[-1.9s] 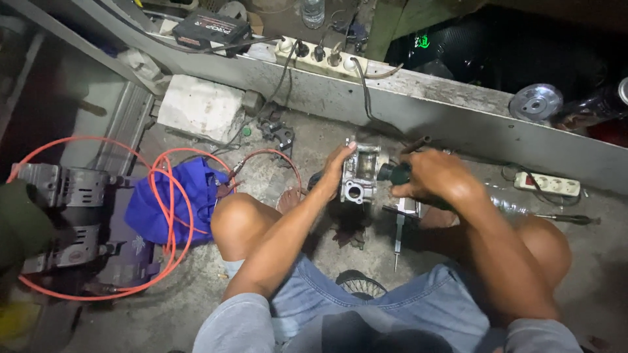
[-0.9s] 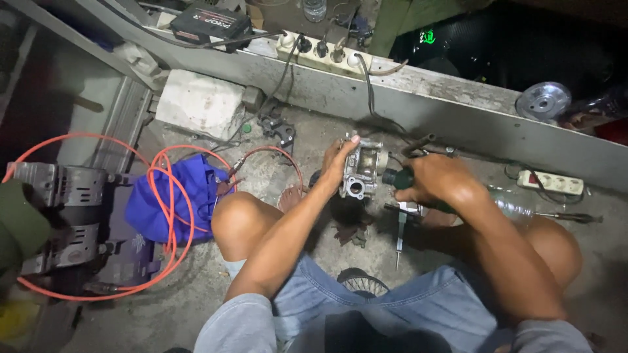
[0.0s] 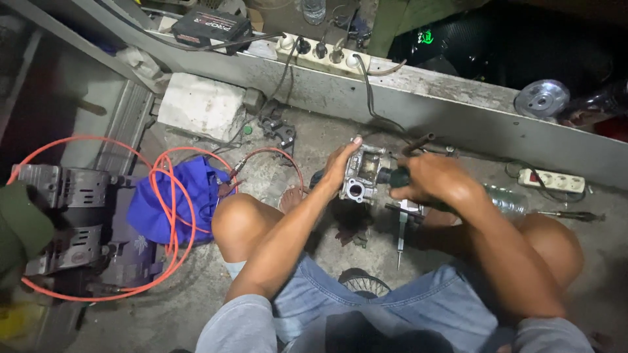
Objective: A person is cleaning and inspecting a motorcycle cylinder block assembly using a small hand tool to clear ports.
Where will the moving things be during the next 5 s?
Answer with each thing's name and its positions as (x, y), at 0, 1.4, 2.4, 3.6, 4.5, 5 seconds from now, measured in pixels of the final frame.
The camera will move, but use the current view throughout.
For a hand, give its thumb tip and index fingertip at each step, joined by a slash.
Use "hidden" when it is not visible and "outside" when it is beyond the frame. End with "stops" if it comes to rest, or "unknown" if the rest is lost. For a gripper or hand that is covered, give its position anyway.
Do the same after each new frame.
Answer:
silver motorcycle cylinder block: (365, 174) (344, 156) (349, 153) (355, 157) stops
dark green power drill: (412, 182) (395, 187) (387, 181) stops
left hand: (369, 138)/(366, 146) (329, 122)/(331, 124) (334, 125)/(340, 123) (344, 125)/(348, 131) (339, 130)/(322, 138) (348, 133)/(326, 134)
right hand: (385, 200)/(408, 181) (383, 196)/(387, 176) (387, 135)/(383, 127) (367, 148)/(365, 138) (361, 157)/(376, 142) (362, 162)/(375, 128)

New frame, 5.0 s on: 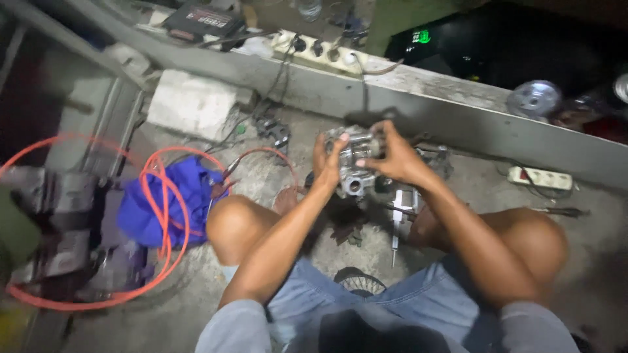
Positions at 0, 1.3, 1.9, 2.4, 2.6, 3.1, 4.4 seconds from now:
left hand: (346, 134)/(323, 135) (344, 133)/(330, 128) (338, 126)/(322, 126) (339, 130)/(315, 134) (344, 126)/(317, 131) (339, 128)/(310, 133) (339, 128)/(310, 140)
right hand: (360, 164)/(373, 130) (356, 161)/(370, 134) (353, 155)/(364, 138) (351, 156)/(364, 144) (357, 141)/(368, 141) (356, 145)/(360, 135) (358, 137)/(363, 134)

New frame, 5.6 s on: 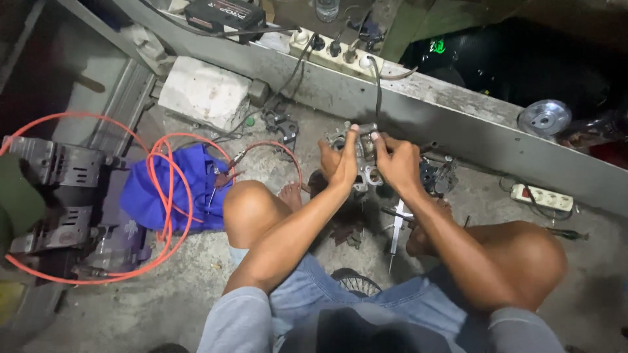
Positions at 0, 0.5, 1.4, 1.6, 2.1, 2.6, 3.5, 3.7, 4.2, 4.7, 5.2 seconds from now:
silver motorcycle cylinder block: (362, 154) (361, 153) (362, 153) (365, 156) (363, 150) (362, 153) (352, 141) (359, 145) (358, 142) (358, 144) (365, 143)
left hand: (356, 127)/(321, 142) (352, 126)/(321, 141) (355, 127)/(327, 140) (358, 127)/(328, 139) (362, 129)/(340, 125) (350, 132)/(342, 134) (333, 109)/(337, 115) (347, 110)/(349, 118) (343, 106)/(341, 117) (347, 105)/(335, 118) (353, 105)/(337, 118)
right hand: (376, 138)/(377, 138) (370, 148)/(377, 141) (376, 141)/(378, 142) (376, 140)/(376, 146) (377, 152)/(381, 136) (375, 157)/(382, 127) (371, 154)/(377, 149) (376, 142)/(384, 143) (373, 150)/(381, 145) (376, 145)/(384, 146) (386, 144)/(398, 147)

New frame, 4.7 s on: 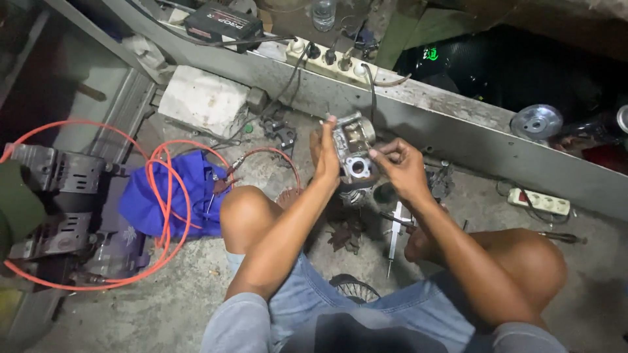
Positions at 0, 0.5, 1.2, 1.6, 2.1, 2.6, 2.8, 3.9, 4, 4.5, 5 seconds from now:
left hand: (340, 109)/(330, 121) (346, 108)/(333, 122) (348, 108)/(348, 115) (345, 129)/(324, 111) (341, 128)/(326, 113) (373, 113)/(360, 127) (349, 118)/(338, 130) (349, 122)/(329, 136) (344, 123)/(323, 136) (348, 127)/(318, 137) (344, 124)/(314, 138)
right hand: (371, 148)/(379, 148) (381, 147)/(393, 150) (373, 147)/(391, 140) (380, 153)/(387, 145) (378, 148)/(387, 144) (364, 157)/(362, 147) (355, 170)/(361, 136) (357, 173)/(354, 141) (357, 175)/(353, 149) (353, 171)/(362, 144) (349, 173)/(358, 144)

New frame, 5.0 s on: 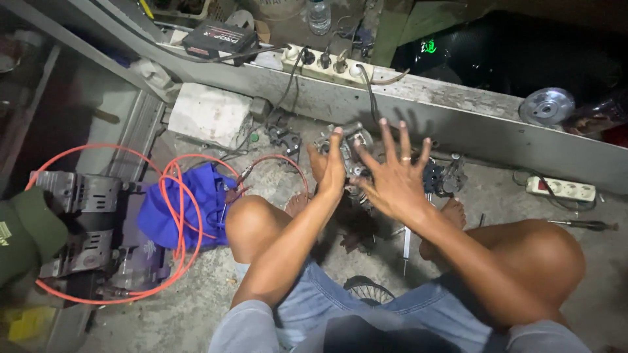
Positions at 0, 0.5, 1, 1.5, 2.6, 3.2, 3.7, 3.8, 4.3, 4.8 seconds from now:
silver motorcycle cylinder block: (351, 155) (351, 153) (352, 145) (353, 141) (362, 143) (367, 154) (369, 161) (369, 157) (369, 161) (366, 169)
left hand: (340, 130)/(314, 146) (346, 139)/(314, 147) (363, 144)/(322, 129) (373, 152)/(330, 130) (382, 165)/(346, 130) (374, 157)/(337, 127) (365, 142)/(353, 130) (368, 142)/(356, 131) (364, 142)/(351, 134) (364, 135)/(357, 132)
right hand: (350, 179)/(357, 148) (348, 186)/(355, 155) (385, 145)/(388, 142) (381, 150)/(370, 148) (389, 146)/(387, 143) (395, 137)/(393, 135) (389, 141)/(386, 138) (385, 143)/(383, 140) (388, 139)/(384, 134) (370, 149)/(370, 144)

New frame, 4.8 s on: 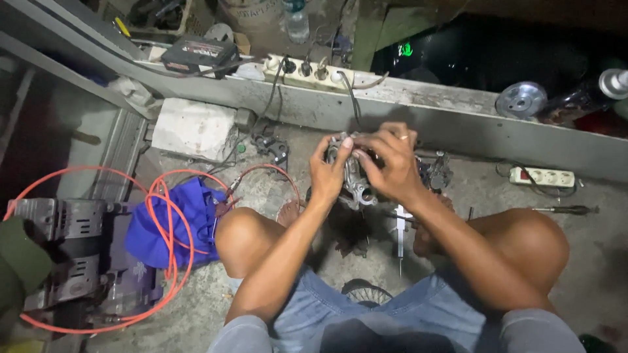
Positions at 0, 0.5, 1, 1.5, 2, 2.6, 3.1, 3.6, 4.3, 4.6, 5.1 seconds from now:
silver motorcycle cylinder block: (354, 170) (364, 180) (363, 190) (359, 193) (361, 174) (356, 160) (351, 159) (350, 165) (348, 161) (352, 164) (362, 170)
left hand: (350, 137)/(343, 134) (359, 137)/(367, 146) (367, 137)/(376, 151) (368, 134)/(373, 150) (294, 115)/(351, 142) (336, 132)/(331, 127) (330, 133)/(322, 130) (331, 140)/(322, 133) (328, 135)/(319, 131) (336, 137)/(328, 136) (345, 142)/(342, 136)
right hand: (357, 150)/(357, 145) (375, 148)/(374, 148) (365, 161)/(364, 142) (364, 165)/(360, 144) (372, 140)/(368, 135) (374, 130)/(379, 124) (364, 136)/(362, 122) (362, 137)/(367, 135) (361, 141)/(365, 125) (363, 138)/(374, 134) (379, 117)/(389, 116)

